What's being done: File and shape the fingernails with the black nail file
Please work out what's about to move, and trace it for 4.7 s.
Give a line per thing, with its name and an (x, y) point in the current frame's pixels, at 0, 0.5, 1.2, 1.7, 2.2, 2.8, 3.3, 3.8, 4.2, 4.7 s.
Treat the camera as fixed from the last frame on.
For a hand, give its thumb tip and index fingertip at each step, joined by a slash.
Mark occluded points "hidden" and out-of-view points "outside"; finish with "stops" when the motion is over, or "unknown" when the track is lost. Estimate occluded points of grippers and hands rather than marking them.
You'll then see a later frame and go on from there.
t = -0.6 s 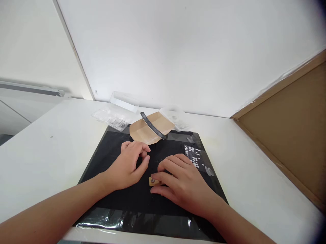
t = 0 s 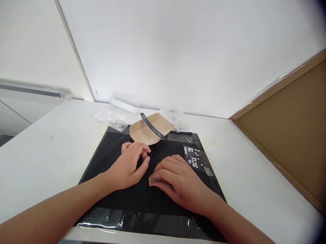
black curved nail file: (151, 127) (151, 127) (151, 127) (151, 127) (151, 127) (151, 127) (151, 127) (151, 127) (151, 127) (163, 135)
brown paper tray: (151, 129) (151, 129) (151, 129) (151, 129) (151, 129) (151, 129) (152, 128) (157, 140) (162, 138) (162, 138)
clear artificial nail tip: (153, 180) (155, 180) (162, 171) (164, 171) (161, 170) (170, 155) (173, 149) (189, 141) (185, 142) (183, 143)
left hand: (147, 158)/(150, 154) (147, 159)/(150, 155) (160, 173)/(162, 173) (161, 166)/(163, 170) (161, 167)/(159, 169) (151, 156)/(154, 152) (145, 145)/(149, 145) (137, 153)/(140, 154) (149, 153)/(156, 137) (154, 149)/(163, 142)
right hand: (155, 181)/(154, 180) (156, 181)/(155, 180) (158, 178)/(164, 160) (163, 179)/(164, 166) (160, 176)/(161, 168) (175, 157)/(169, 154) (178, 150)/(171, 148) (193, 139)/(190, 144) (189, 140)/(184, 140) (186, 141)/(183, 144)

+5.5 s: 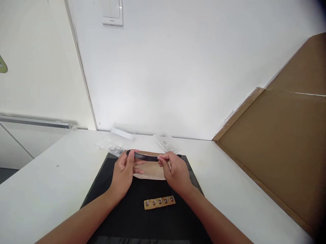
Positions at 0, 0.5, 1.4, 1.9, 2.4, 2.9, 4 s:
black curved nail file: (144, 157) (149, 160) (152, 161) (153, 161) (156, 161) (159, 163) (160, 167)
clear artificial nail tip: (158, 158) (166, 162) (166, 161) (162, 163) (165, 161) (167, 161) (165, 164)
left hand: (134, 152)/(137, 150) (135, 153)/(139, 154) (140, 158)/(143, 158) (141, 158)/(143, 157) (145, 163)/(148, 160) (148, 171)/(153, 162) (149, 180)/(158, 172)
right hand: (162, 158)/(161, 162) (168, 162)/(168, 164) (168, 161)/(168, 162) (165, 163)/(165, 164) (167, 161)/(166, 163) (169, 161)/(168, 163) (166, 162)/(167, 167)

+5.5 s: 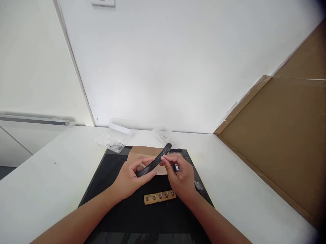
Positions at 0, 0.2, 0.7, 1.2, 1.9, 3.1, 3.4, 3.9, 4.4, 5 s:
black curved nail file: (156, 161) (156, 162) (154, 162) (153, 164) (150, 163) (151, 160) (152, 160) (153, 159) (152, 157) (126, 147)
left hand: (154, 171)/(156, 159) (151, 171)/(157, 160) (153, 168)/(156, 162) (154, 167)/(158, 168) (152, 165)/(149, 180) (151, 166)/(148, 176) (152, 169)/(155, 167) (151, 170)/(154, 162) (148, 166)/(150, 159) (128, 148)/(124, 146)
right hand: (164, 159)/(163, 159) (163, 160)/(162, 160) (166, 157)/(165, 158) (163, 160)/(164, 163) (159, 158)/(161, 163) (159, 156)/(161, 162) (160, 154)/(161, 160) (160, 155)/(161, 161) (157, 156)/(159, 162) (157, 161)/(161, 165)

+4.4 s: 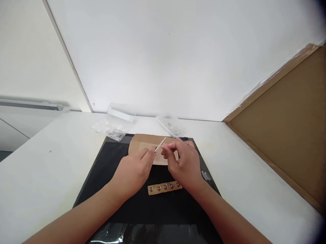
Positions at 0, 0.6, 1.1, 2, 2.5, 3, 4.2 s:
black curved nail file: (157, 148) (126, 136) (124, 149) stops
clear artificial nail tip: (162, 146) (162, 151) (158, 156) (160, 166) (161, 172) (155, 187) (151, 191)
left hand: (151, 157)/(154, 149) (128, 136)/(124, 134) (155, 154)/(157, 157) (161, 165)/(158, 160) (163, 168)/(155, 164) (155, 158)/(152, 162) (148, 154)/(149, 158)
right hand: (163, 146)/(165, 152) (162, 151)/(166, 155) (160, 156)/(168, 159) (155, 174)/(163, 164) (157, 181)/(166, 172) (151, 207)/(160, 184) (147, 199)/(157, 187)

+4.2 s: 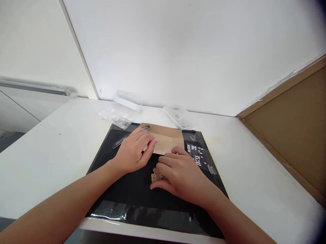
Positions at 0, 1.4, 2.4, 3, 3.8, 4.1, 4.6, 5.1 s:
black curved nail file: (126, 138) (126, 138) (126, 138) (126, 138) (134, 125) (135, 128) (138, 129) (138, 133)
clear artificial nail tip: (193, 138) (193, 138) (193, 138) (193, 138) (194, 137) (195, 138) (209, 127) (199, 129)
left hand: (154, 143)/(154, 147) (154, 143)/(153, 148) (148, 134)/(156, 133) (145, 134)/(151, 121) (143, 133)/(144, 131) (142, 133)/(143, 130) (141, 133)/(142, 128) (142, 135)/(142, 132)
right hand: (150, 184)/(161, 175) (152, 185)/(159, 175) (208, 127)/(200, 128) (204, 131)/(200, 132) (193, 137)/(192, 135) (196, 137)/(194, 139) (206, 126)/(203, 125) (199, 127)/(195, 126)

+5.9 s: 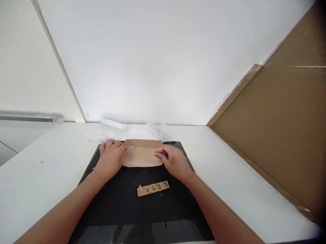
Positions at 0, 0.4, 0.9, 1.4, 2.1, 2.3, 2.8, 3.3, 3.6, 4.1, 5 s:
black curved nail file: (126, 149) (130, 144) (136, 156) (136, 150) (125, 153) (126, 156) (130, 149) (141, 154) stops
brown paper tray: (143, 153) (143, 153) (143, 153) (143, 153) (142, 154) (140, 156) (133, 159) stops
clear artificial nail tip: (155, 154) (155, 151) (149, 150) (155, 147) (153, 153) (153, 154) (153, 152) (147, 154) (146, 155) stops
left hand: (125, 149)/(128, 150) (129, 146)/(132, 142) (142, 157)/(146, 149) (138, 153)/(140, 149) (128, 166)/(129, 167) (129, 168)/(126, 173) (132, 151)/(135, 138) (142, 159)/(144, 165) (142, 155)/(138, 167) (143, 156)/(141, 167) (142, 155)/(145, 163)
right hand: (157, 153)/(156, 154) (158, 151)/(157, 153) (152, 152)/(151, 153) (157, 148)/(157, 148) (155, 153)/(155, 155) (155, 153)/(155, 156) (155, 152)/(157, 156) (151, 154)/(153, 160) (149, 155)/(150, 161) (150, 153)/(150, 159) (151, 150)/(151, 157)

